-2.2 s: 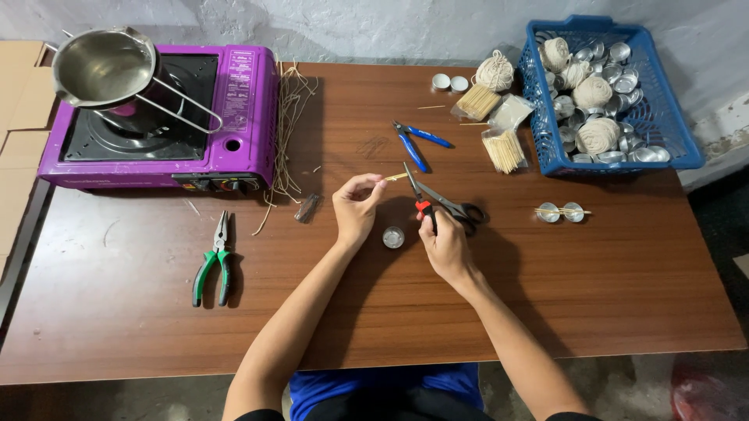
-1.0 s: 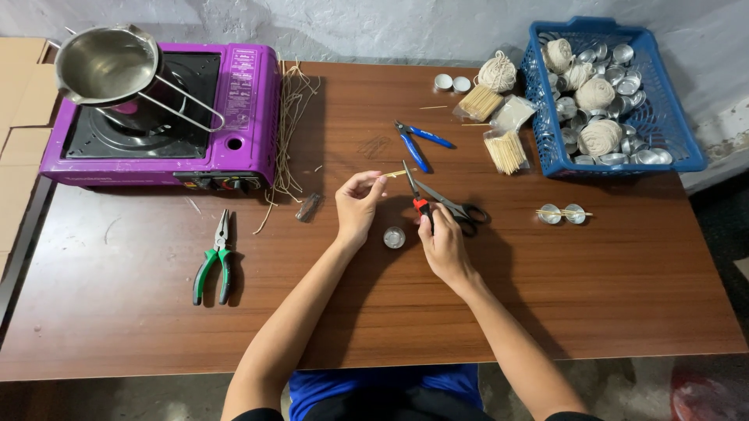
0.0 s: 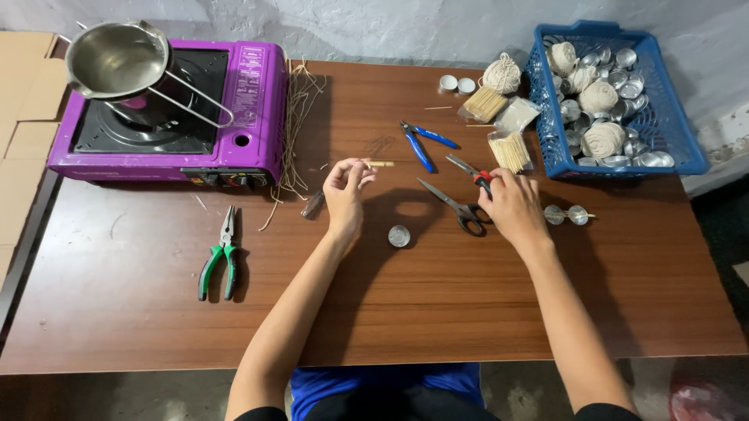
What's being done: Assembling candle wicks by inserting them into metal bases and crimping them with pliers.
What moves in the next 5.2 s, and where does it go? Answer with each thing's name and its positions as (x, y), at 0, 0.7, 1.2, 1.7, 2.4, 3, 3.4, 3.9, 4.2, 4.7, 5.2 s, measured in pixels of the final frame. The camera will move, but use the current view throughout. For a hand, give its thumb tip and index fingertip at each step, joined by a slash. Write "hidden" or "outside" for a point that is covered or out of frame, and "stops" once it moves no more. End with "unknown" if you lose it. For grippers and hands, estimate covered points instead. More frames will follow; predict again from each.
blue wire cutters: (419, 136) (419, 136) (419, 136) (417, 136) (423, 163) (413, 204) (414, 205) (412, 203) (413, 202) (438, 168) (436, 134)
wooden toothpick wick holder: (377, 164) (397, 182) (404, 185) (383, 170) (377, 166) (384, 170) (385, 169) (386, 169) (385, 169) (367, 166) (361, 164)
left hand: (361, 162)/(361, 161) (387, 177)/(383, 172) (404, 188)/(397, 171) (390, 175)/(387, 173) (382, 171)/(384, 167) (390, 176)/(389, 173) (390, 176)/(388, 171) (392, 177)/(389, 171) (391, 177)/(389, 172) (372, 169)/(374, 168) (364, 167)/(366, 165)
right hand: (481, 191)/(494, 192) (424, 194)/(426, 180) (409, 187)/(407, 186) (420, 165)/(445, 138) (430, 170)/(419, 174) (418, 206)/(404, 219) (419, 206)/(413, 226) (415, 208)/(417, 226) (416, 207)/(419, 227) (435, 178)/(445, 169) (429, 147)/(445, 124)

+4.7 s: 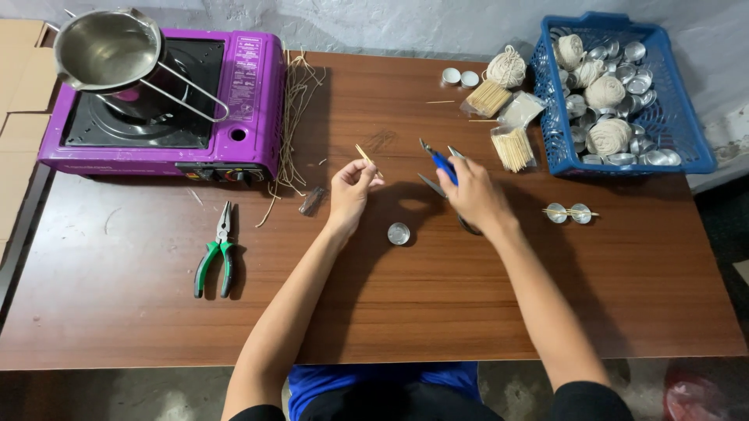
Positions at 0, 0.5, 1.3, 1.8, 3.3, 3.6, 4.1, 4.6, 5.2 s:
blue wire cutters: (441, 163) (439, 127) stops
wooden toothpick wick holder: (369, 160) (362, 158) (393, 172) (401, 181) (401, 219) (400, 229) stops
left hand: (373, 163)/(375, 162) (365, 161)/(367, 159) (404, 181)/(399, 175) (404, 182)/(400, 176) (383, 222)/(384, 214) (381, 234)/(381, 227) (381, 240)/(382, 230) stops
right hand: (438, 173)/(448, 164) (432, 140)/(448, 117) (403, 187)/(398, 171) (412, 196)/(410, 185) (417, 222)/(419, 206) (413, 230)/(413, 217) (414, 232)/(412, 220) (413, 234)/(412, 220) (415, 239)/(411, 218)

